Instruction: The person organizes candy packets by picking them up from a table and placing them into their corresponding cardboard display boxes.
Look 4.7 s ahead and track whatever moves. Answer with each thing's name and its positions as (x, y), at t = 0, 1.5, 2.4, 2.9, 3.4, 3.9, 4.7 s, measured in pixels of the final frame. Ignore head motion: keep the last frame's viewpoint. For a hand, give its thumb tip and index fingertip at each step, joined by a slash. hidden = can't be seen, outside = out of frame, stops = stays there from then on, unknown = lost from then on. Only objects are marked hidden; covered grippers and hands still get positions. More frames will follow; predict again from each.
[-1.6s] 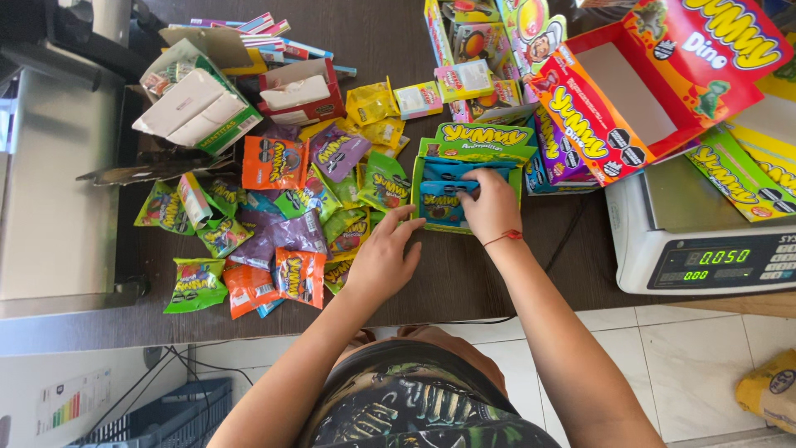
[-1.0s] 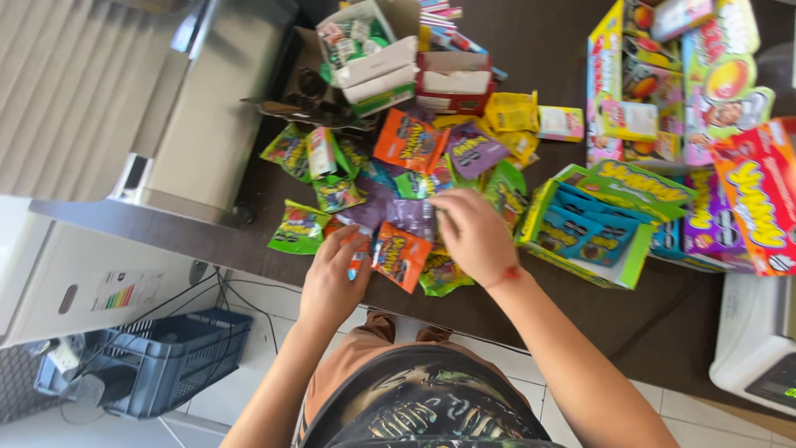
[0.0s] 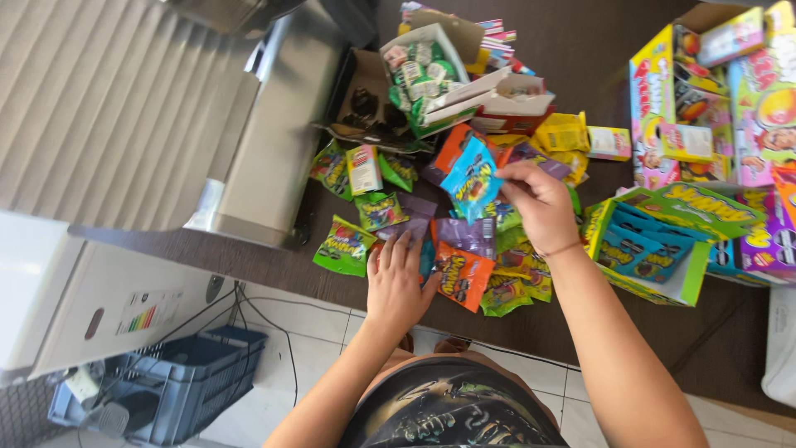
blue Yummy candy packet: (473, 178) (678, 266) (657, 264) (657, 264) (657, 264) (657, 264) hidden
blue Yummy candy packet: (427, 258) (427, 258) (427, 258) (427, 258) (427, 254) (471, 224) (622, 250)
orange Yummy candy packet: (461, 275) (461, 275) (453, 260) (398, 217) (389, 203) stops
purple Yummy candy packet: (466, 236) (466, 236) (450, 229) stops
left hand: (438, 279)/(419, 240) (668, 248)/(690, 241) (468, 300)/(481, 275) (394, 228)/(390, 202) (432, 278)/(421, 243) (458, 236)/(462, 242) (606, 281)/(613, 256)
right hand: (504, 185)/(499, 171) (692, 291)/(718, 277) (463, 221)/(443, 213) (432, 259)/(425, 250) (432, 243)/(425, 238) (492, 223)/(494, 233) (649, 257)/(643, 255)

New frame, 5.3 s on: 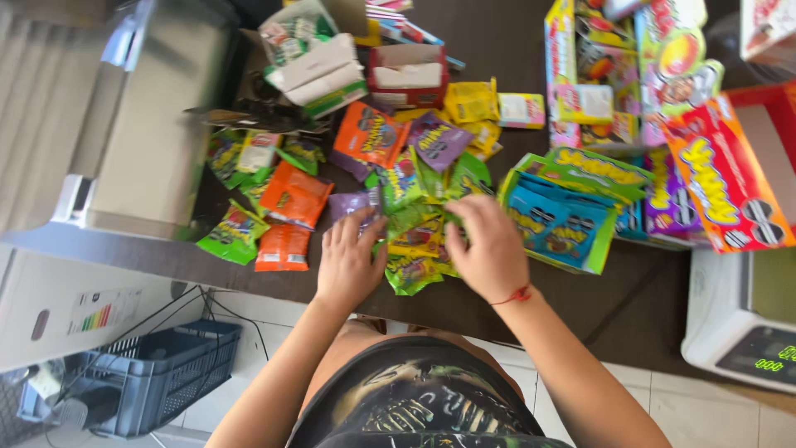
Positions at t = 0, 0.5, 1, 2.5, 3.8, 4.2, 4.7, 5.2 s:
blue Yummy candy packet: hidden (357, 201) (357, 201) (572, 236) (585, 239) stops
purple Yummy candy packet: (354, 209) (342, 204) hidden (276, 203) stops
orange Yummy Dino candy packet: hidden (350, 213) (303, 223) stops
bunch of green and orange candy packets: hidden hidden (436, 170) (436, 170) (476, 138) (474, 131) (492, 143) (492, 143)
left hand: (384, 249)/(384, 222) (329, 233)/(326, 199) (276, 203)/(250, 175) (419, 255)/(429, 234) (369, 274)/(370, 260) (365, 272)/(367, 258) (361, 273)/(365, 259) (319, 336)/(313, 319)
right hand: (452, 223)/(447, 204) (368, 233)/(367, 188) (383, 218)/(370, 208) (588, 236)/(600, 223) (490, 149)/(494, 110) (489, 153)/(500, 106) (413, 187)/(438, 168) (414, 176)/(427, 153)

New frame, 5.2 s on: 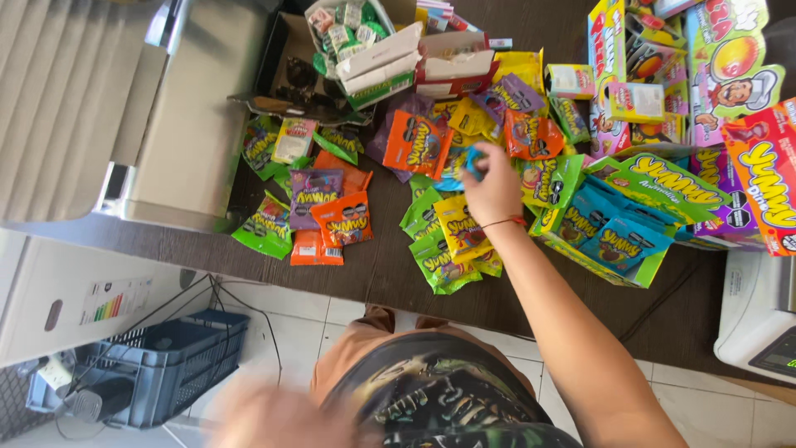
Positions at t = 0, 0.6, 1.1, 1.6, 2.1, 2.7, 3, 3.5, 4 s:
blue Yummy candy packet: (465, 167) (634, 213) (597, 225) (589, 228) stops
purple Yummy candy packet: (315, 197) (315, 197) (315, 197) (315, 197) (315, 197) (315, 197) (304, 202) (407, 194) (475, 145)
orange Yummy Dino candy packet: (342, 219) (342, 219) (342, 219) (342, 219) (342, 219) (342, 219) (336, 227) (416, 221) (445, 201)
orange Yummy Dino candy packet: (417, 144) (417, 144) (417, 144) (417, 144) (417, 144) (417, 144) (417, 144) (437, 157) (439, 222)
orange candy packet with barcode: (316, 249) (316, 249) (316, 249) (316, 249) (316, 249) (316, 249) (309, 254) (362, 238) (362, 238)
yellow Yummy candy packet: (461, 227) (461, 227) (461, 227) (464, 225) (482, 199) (508, 164) (508, 164) (508, 164) hidden
bunch of green Yummy packets: (435, 244) (435, 244) (435, 244) (435, 244) (472, 203) (498, 232) stops
bright green candy packet: (265, 225) (265, 225) (265, 225) (265, 225) (265, 225) (265, 225) (263, 231) (304, 220) (304, 220)
left hand: (406, 338)/(405, 322) (436, 347)/(446, 329) (557, 445)/(588, 443) (442, 419)/(454, 417) (381, 282)/(381, 276) (374, 289)/(371, 283) stops
right hand: (461, 171)/(475, 148) (664, 211)/(670, 196) (607, 229)/(609, 218) (453, 267)/(463, 223) (483, 197)/(471, 181) (369, 216)/(358, 179) (292, 258)/(275, 207) (392, 191)/(385, 189) (451, 155)/(472, 118)

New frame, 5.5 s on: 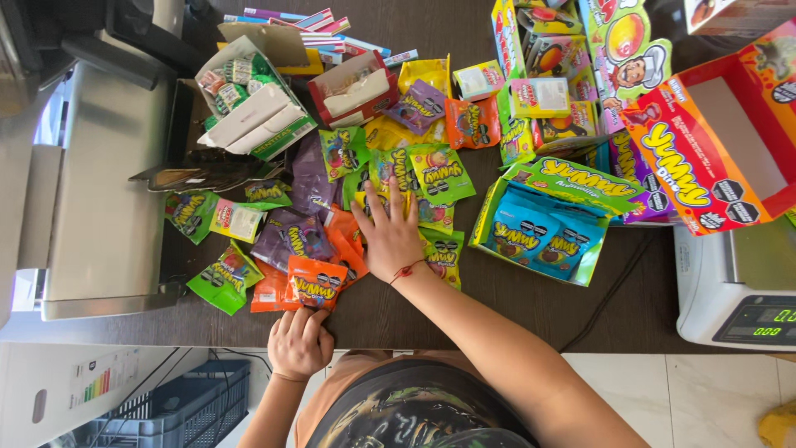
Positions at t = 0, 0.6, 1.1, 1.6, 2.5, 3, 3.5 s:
green Yummy display box: (550, 221) (550, 221) (550, 221) (535, 236) (423, 276) (455, 254) (404, 247)
yellow Yummy candy packet: (377, 199) (400, 232) (400, 232) (400, 232) hidden hidden hidden
left hand: (319, 325)/(325, 312) (320, 325)/(325, 312) (316, 324)/(320, 311) (340, 341)/(347, 340) (364, 221)/(391, 207) (358, 213)/(394, 214) (350, 241)/(368, 216)
right hand: (372, 241)/(351, 202) (457, 301)/(447, 277) (547, 277)/(553, 261) (550, 295)/(546, 302) (479, 208)/(471, 169) (538, 212)/(504, 208) (587, 134)/(573, 145)

